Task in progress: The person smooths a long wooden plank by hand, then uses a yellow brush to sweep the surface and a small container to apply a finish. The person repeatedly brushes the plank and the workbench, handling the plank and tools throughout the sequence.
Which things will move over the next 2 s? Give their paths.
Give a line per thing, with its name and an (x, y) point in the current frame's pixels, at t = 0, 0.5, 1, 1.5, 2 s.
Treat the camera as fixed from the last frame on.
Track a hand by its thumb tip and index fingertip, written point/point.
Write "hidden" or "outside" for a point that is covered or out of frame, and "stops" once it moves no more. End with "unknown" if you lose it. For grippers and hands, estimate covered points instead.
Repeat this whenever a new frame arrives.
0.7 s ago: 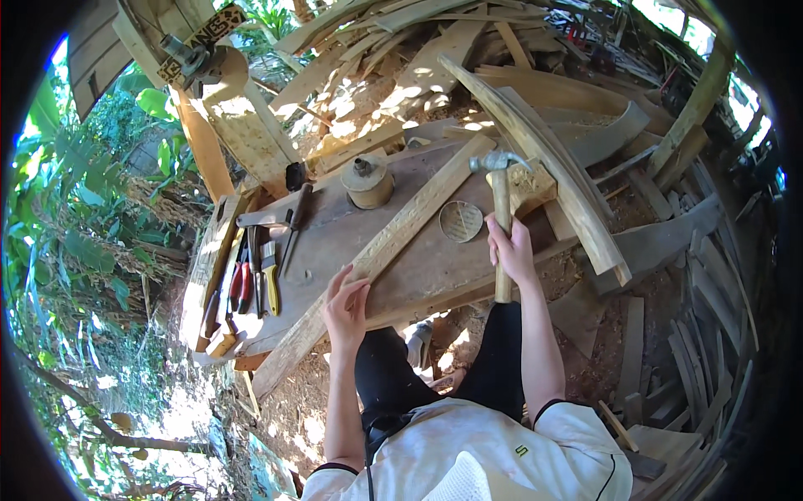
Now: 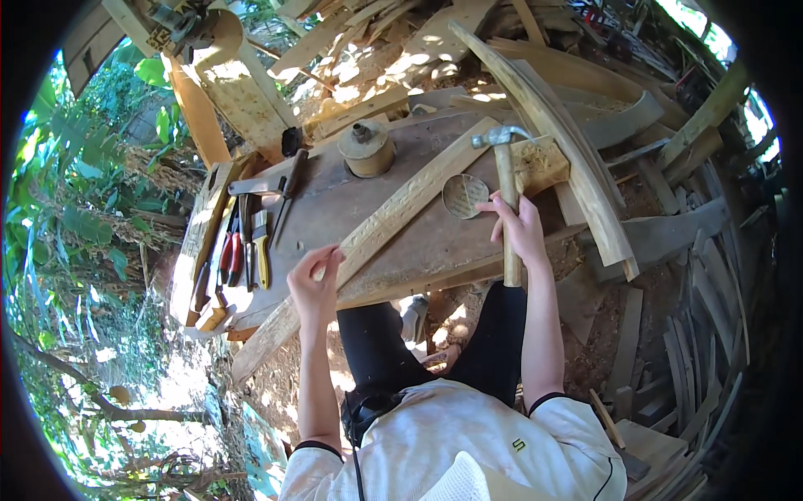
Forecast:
left hand: (338, 252)/(338, 248) (378, 218)/(377, 213) (390, 207)/(387, 207) (382, 221)/(378, 219) (386, 208)/(383, 203)

